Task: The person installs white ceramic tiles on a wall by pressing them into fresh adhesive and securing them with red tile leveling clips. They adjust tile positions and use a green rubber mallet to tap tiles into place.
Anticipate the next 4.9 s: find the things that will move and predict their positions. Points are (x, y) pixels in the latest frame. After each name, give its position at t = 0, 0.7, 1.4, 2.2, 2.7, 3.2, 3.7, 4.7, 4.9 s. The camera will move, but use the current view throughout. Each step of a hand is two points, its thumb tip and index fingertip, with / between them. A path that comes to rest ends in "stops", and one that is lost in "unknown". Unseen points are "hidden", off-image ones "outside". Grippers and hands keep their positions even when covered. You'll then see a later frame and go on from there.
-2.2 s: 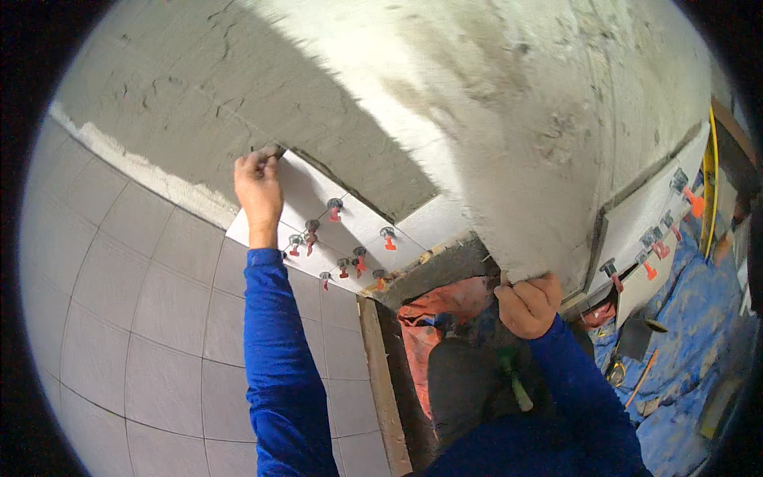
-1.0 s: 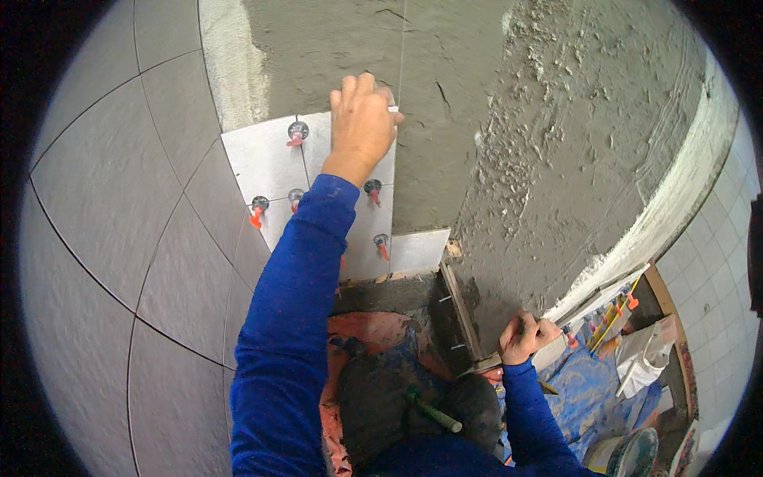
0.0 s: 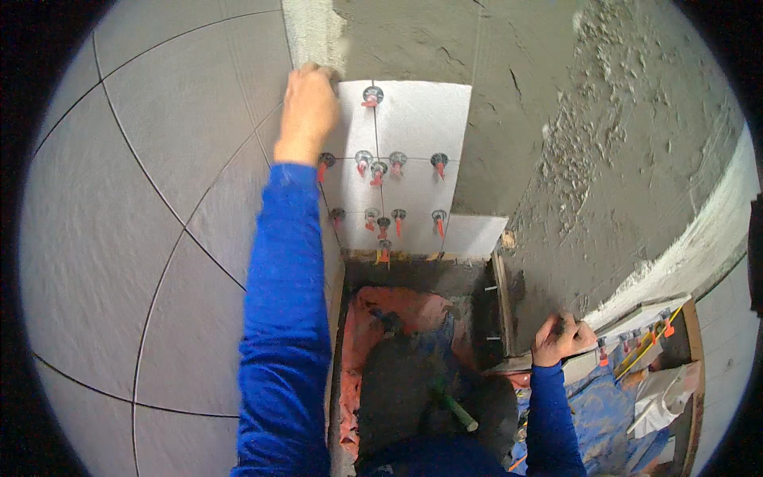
left hand: (335, 85)/(332, 78) (339, 81)/(325, 74) (336, 79)/(326, 75) (349, 87)/(332, 77) (353, 88)/(332, 78) (358, 83)/(342, 73) (359, 83)/(345, 74) stops
right hand: (557, 315)/(563, 312) (552, 312)/(558, 310) (556, 312)/(560, 311) (555, 310)/(561, 309) (555, 309)/(567, 306) (557, 321)/(565, 315) (513, 212)/(521, 181) (480, 114)/(480, 92) (477, 113)/(478, 91)

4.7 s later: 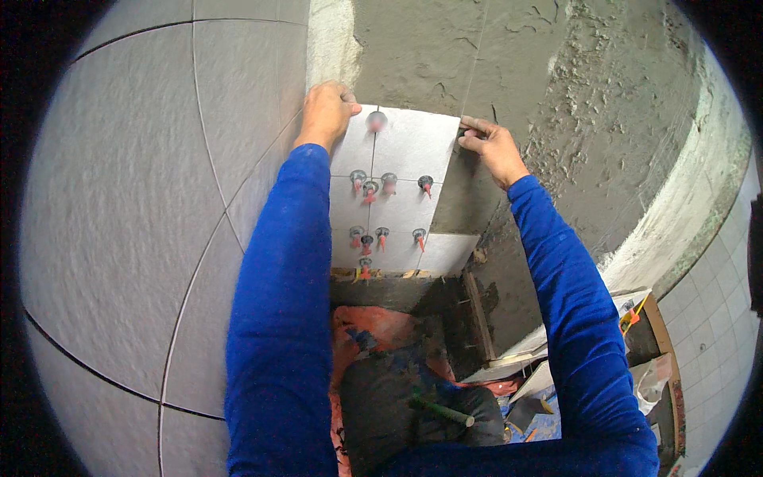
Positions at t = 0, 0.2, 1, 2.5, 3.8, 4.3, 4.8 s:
left hand: (357, 109)/(349, 103) (357, 108)/(349, 101) (360, 101)/(351, 97) (362, 164)/(333, 161) (351, 173)/(309, 145) (340, 177)/(313, 156) (320, 169)/(311, 151)
right hand: (462, 142)/(462, 123) (460, 141)/(460, 122) (541, 189)/(545, 174) (624, 172)/(631, 180) (545, 268)/(542, 236) (391, 310)/(365, 288) (390, 313)/(360, 284)

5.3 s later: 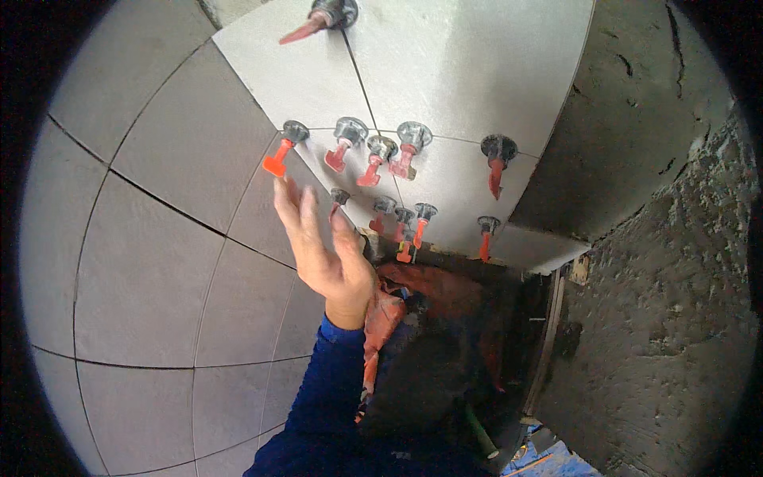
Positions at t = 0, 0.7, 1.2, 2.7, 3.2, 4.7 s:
narrow white ceramic tile: (300, 72) (300, 72) (300, 72) (300, 72) (319, 62) (297, 74)
left hand: (335, 215)/(314, 181) (404, 312)/(401, 318) (428, 375)/(418, 380) (399, 348)/(397, 347) (377, 82)/outside (478, 408)/(484, 395)
right hand: (425, 318)/(387, 273) (583, 420)/(586, 396) unknown

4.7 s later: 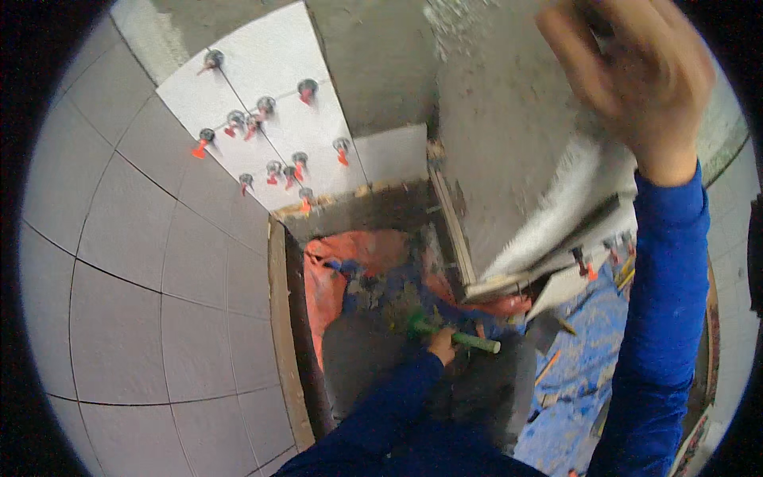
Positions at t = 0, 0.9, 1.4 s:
left hand: (455, 338)/(454, 323) (327, 412)/(333, 409) (310, 395)/(314, 393)

